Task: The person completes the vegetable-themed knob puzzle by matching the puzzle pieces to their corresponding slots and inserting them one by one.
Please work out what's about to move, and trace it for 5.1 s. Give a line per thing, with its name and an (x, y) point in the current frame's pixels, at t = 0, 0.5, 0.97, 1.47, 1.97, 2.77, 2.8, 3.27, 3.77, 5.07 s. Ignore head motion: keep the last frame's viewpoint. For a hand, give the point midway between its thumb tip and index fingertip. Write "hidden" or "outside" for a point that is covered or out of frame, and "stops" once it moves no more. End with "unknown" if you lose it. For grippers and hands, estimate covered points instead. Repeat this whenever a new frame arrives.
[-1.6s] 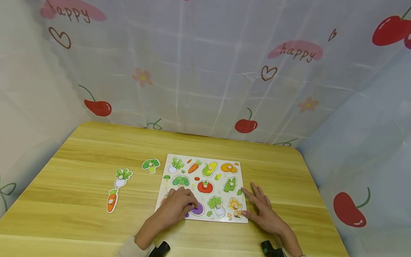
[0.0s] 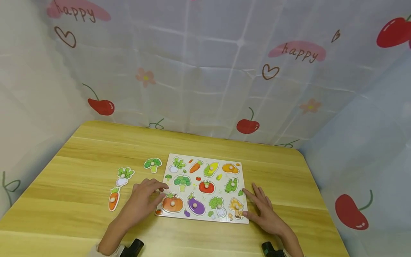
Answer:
orange carrot puzzle piece: (114, 198) (114, 198) (114, 198) (114, 198) (114, 198) (116, 197) (117, 197) (131, 190) (149, 182) (190, 168)
left hand: (170, 193) (146, 189) (132, 189) (119, 197) (118, 199) (119, 198) (120, 198) (134, 193) (152, 185) (192, 170)

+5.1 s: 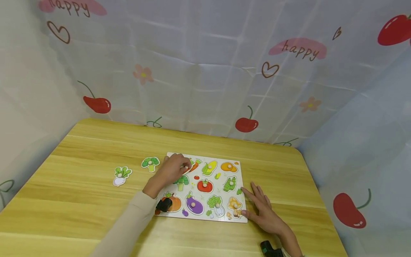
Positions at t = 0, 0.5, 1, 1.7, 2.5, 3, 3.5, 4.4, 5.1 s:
left hand: (191, 169) (196, 168) (197, 167) (191, 164) (163, 160) (152, 163) (152, 164) (153, 164) (159, 164)

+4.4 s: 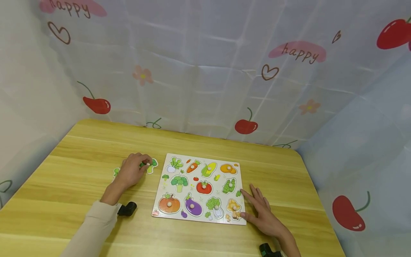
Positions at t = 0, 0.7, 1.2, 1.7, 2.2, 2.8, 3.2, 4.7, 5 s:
green broccoli puzzle piece: (150, 165) (155, 165) (165, 169) (173, 174) (179, 179) stops
left hand: (152, 165) (158, 165) (167, 169) (176, 175) (181, 181) (182, 184) (182, 184) (150, 175) (134, 174)

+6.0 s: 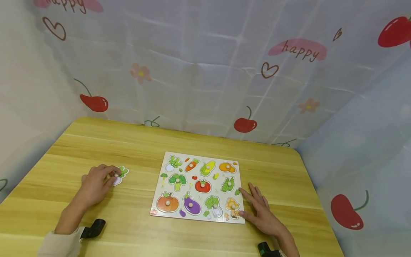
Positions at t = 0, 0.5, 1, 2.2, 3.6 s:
white radish puzzle piece with green leaves: (118, 176) (119, 175) (125, 173) (147, 164) (174, 163)
left hand: (120, 178) (122, 177) (127, 176) (149, 165) (174, 165)

